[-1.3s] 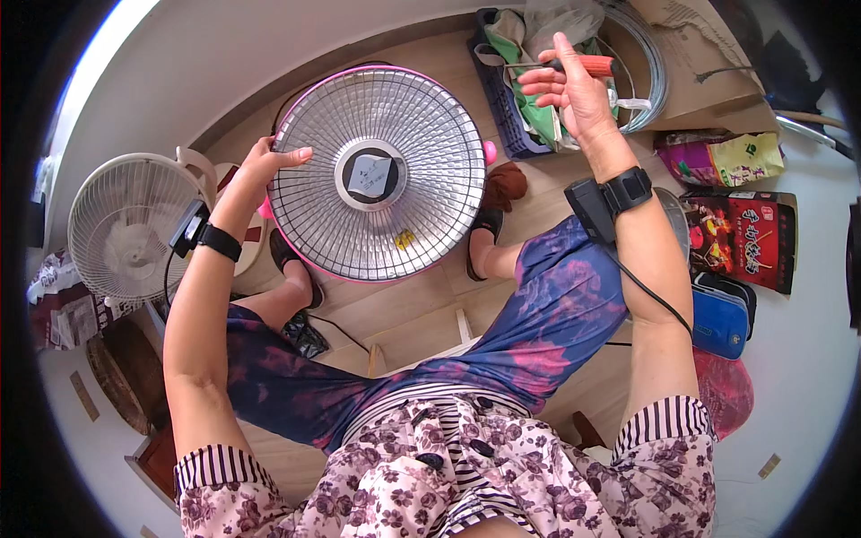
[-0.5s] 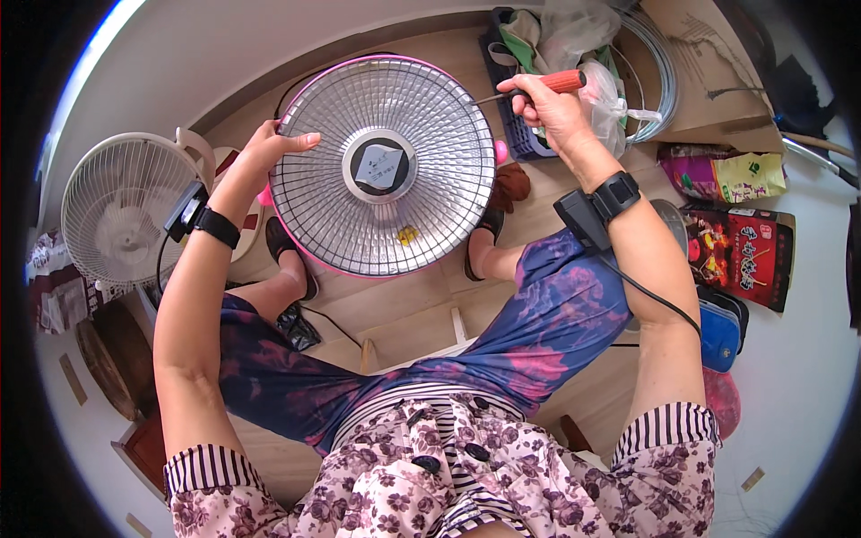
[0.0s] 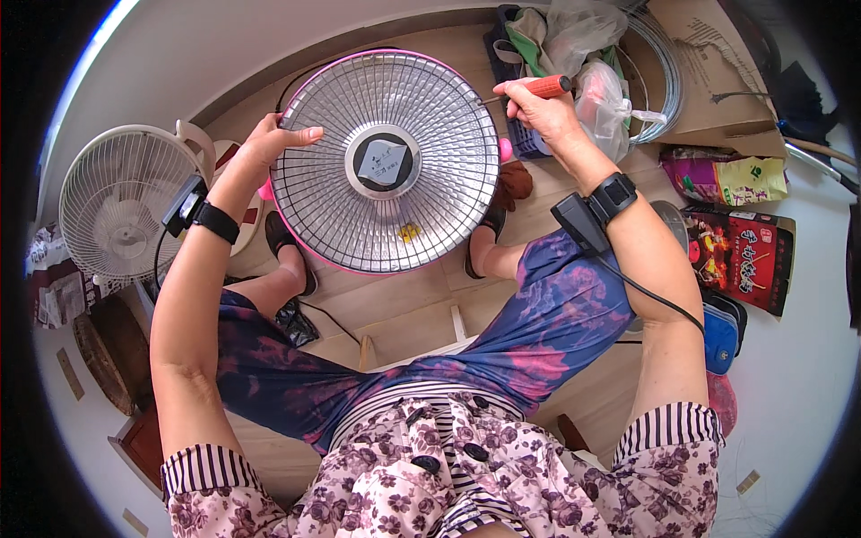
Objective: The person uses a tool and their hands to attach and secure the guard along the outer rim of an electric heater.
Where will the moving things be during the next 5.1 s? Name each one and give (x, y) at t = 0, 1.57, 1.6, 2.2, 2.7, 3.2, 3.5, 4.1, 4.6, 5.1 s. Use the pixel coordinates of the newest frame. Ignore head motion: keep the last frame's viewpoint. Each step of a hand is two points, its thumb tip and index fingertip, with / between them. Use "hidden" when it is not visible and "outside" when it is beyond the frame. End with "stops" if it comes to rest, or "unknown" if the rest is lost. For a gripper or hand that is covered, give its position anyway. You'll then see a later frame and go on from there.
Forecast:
red-handled screwdriver: (534, 90) (523, 109) (524, 109) (527, 111) (520, 112) (529, 111) (532, 112) (519, 123) (526, 118) (527, 117)
right hand: (504, 85)/(497, 92) (490, 113)/(485, 108) (489, 113)/(484, 108) (499, 115)/(493, 109) (489, 114)/(484, 107) (499, 114)/(494, 108) stops

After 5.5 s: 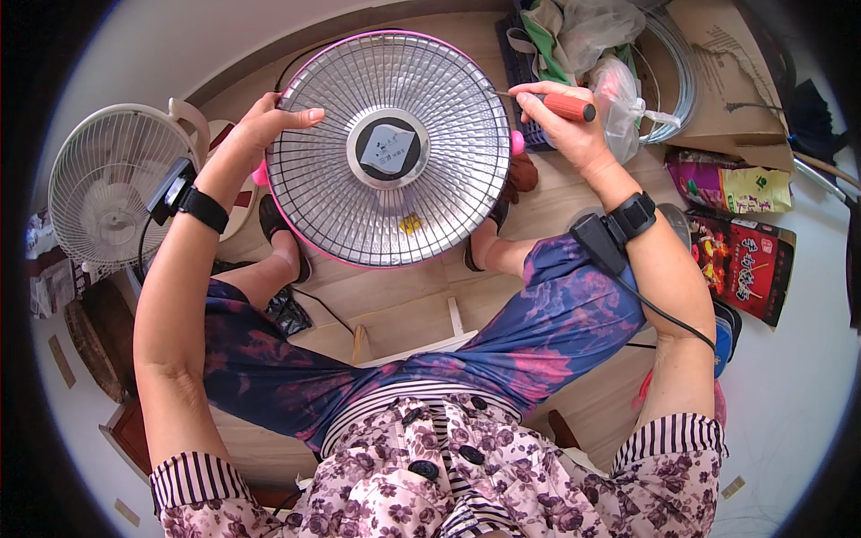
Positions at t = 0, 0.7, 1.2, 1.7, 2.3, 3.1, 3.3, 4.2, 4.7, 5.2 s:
red-handled screwdriver: (554, 102) (543, 111) (544, 111) (545, 108) (547, 109) (546, 108) (547, 106) (582, 95) (556, 97) (557, 97)
right hand: (522, 99)/(515, 91) (515, 109)/(510, 100) (516, 110)/(509, 100) (514, 107)/(505, 98) (519, 107)/(513, 100) (516, 107)/(509, 98) (517, 105)/(508, 98) (550, 87)/(541, 82) (524, 91)/(517, 84) (527, 92)/(519, 89)

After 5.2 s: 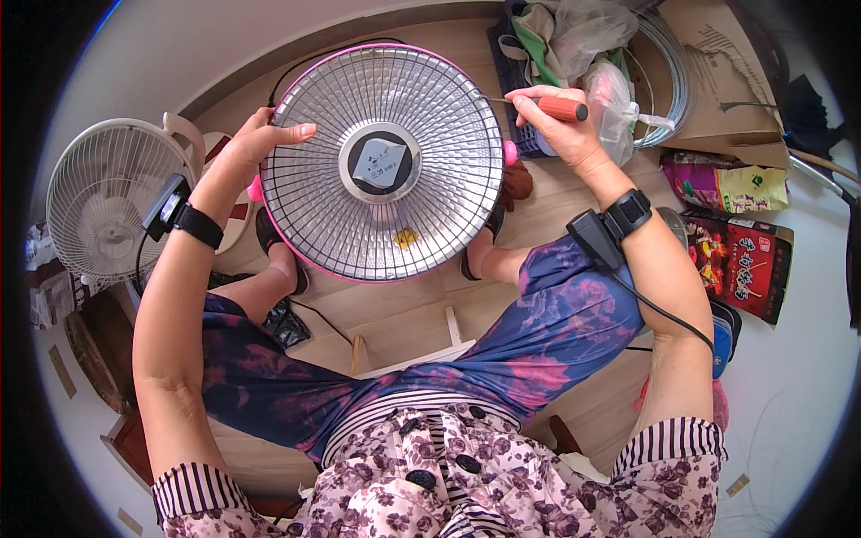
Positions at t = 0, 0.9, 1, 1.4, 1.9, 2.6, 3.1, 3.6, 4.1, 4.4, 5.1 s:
red-handled screwdriver: (548, 105) (549, 101) (552, 98) (550, 96) (542, 102) (543, 102) (547, 99) (603, 97) (597, 110) (586, 108) (609, 113)
pink electric heater with round wire guard: (379, 163) (379, 163) (379, 162) (378, 163) (379, 163) (376, 162) (378, 161) (384, 162) (407, 163) (419, 167) (423, 170)
left hand: (311, 125)/(280, 115) (309, 125)/(277, 118) (313, 128)/(272, 117) (308, 126)/(280, 118) (311, 126)/(281, 118) (309, 127)/(276, 119) (312, 125)/(277, 115) (318, 121)/(284, 110) (340, 118)/(301, 103) (352, 120)/(315, 100) (357, 124)/(315, 99)
right hand: (517, 101)/(509, 97) (515, 97)/(508, 92) (519, 94)/(510, 90) (517, 92)/(509, 85) (514, 100)/(506, 94) (515, 98)/(508, 94) (517, 95)/(512, 92) (587, 90)/(584, 88) (586, 104)/(585, 98) (572, 99)/(574, 99) (582, 96)/(587, 110)

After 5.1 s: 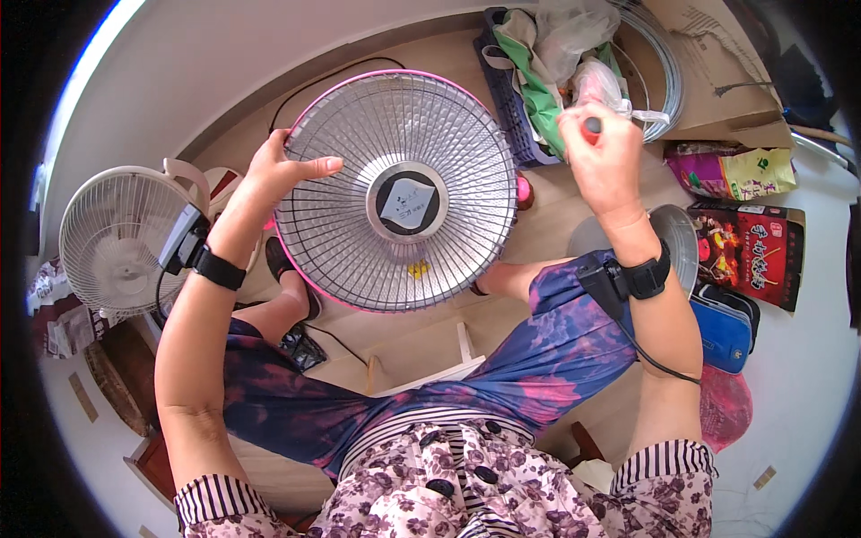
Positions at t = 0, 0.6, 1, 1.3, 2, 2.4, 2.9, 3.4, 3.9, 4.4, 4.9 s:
red-handled screwdriver: (591, 132) (542, 191) (538, 186) (539, 188) (569, 155) (590, 111) (555, 118) (545, 125) (543, 126) (542, 126) (525, 132)
pink electric heater with round wire guard: (406, 202) (394, 195) (390, 194) (387, 195) (387, 196) (391, 193) (395, 194) stops
right hand: (562, 117)/(568, 130) (505, 155)/(517, 179) (499, 152)/(509, 169) (497, 152)/(506, 170) (542, 121)/(555, 130) (591, 88)/(581, 99) (550, 107)/(542, 110) (529, 125)/(531, 122) unknown

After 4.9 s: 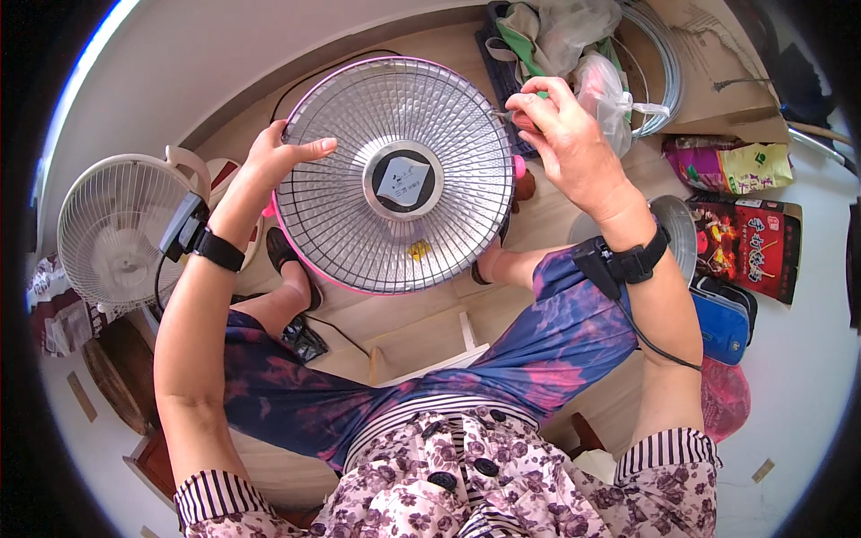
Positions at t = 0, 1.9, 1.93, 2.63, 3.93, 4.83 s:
red-handled screwdriver: (526, 116) (532, 121) (534, 121) (535, 120) (526, 117) (539, 137)
pink electric heater with round wire guard: (402, 180) (408, 177) (408, 177) (407, 175) (404, 175) (383, 174)
right hand: (525, 130)/(515, 106) (533, 118)/(549, 121) (532, 120)/(548, 119) (528, 125)/(542, 120) (526, 120)/(534, 115) (511, 98)/(520, 120)

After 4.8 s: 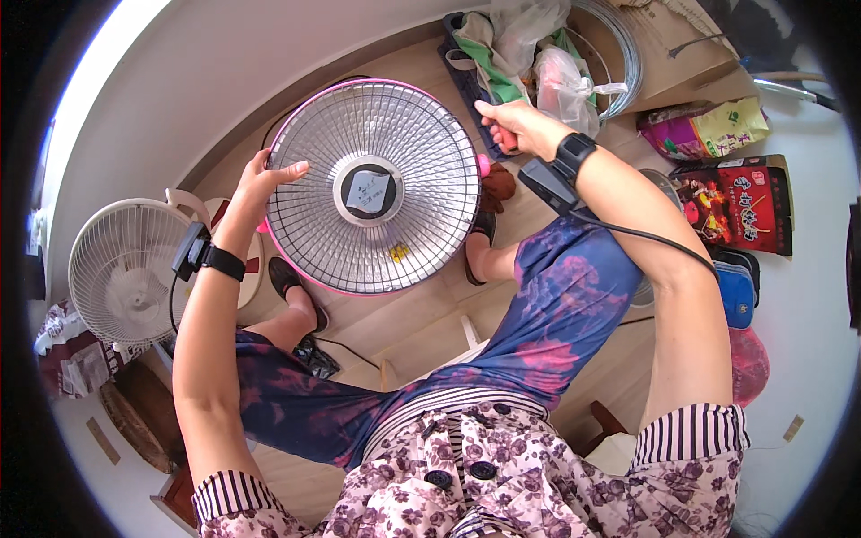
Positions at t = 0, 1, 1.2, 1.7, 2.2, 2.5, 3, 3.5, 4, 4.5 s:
red-handled screwdriver: (504, 136) (491, 140) (491, 139) (488, 139) (509, 100) (526, 91) (497, 112) (496, 110) (490, 113) (483, 110)
right hand: (473, 104)/(484, 123) (457, 122)/(464, 124) (457, 119)/(465, 121) (453, 121)/(461, 124) (495, 107)/(503, 97) (522, 94)/(526, 82) (490, 114)/(491, 102) (492, 112)/(492, 101) (485, 113)/(491, 108) (493, 115)/(478, 107)

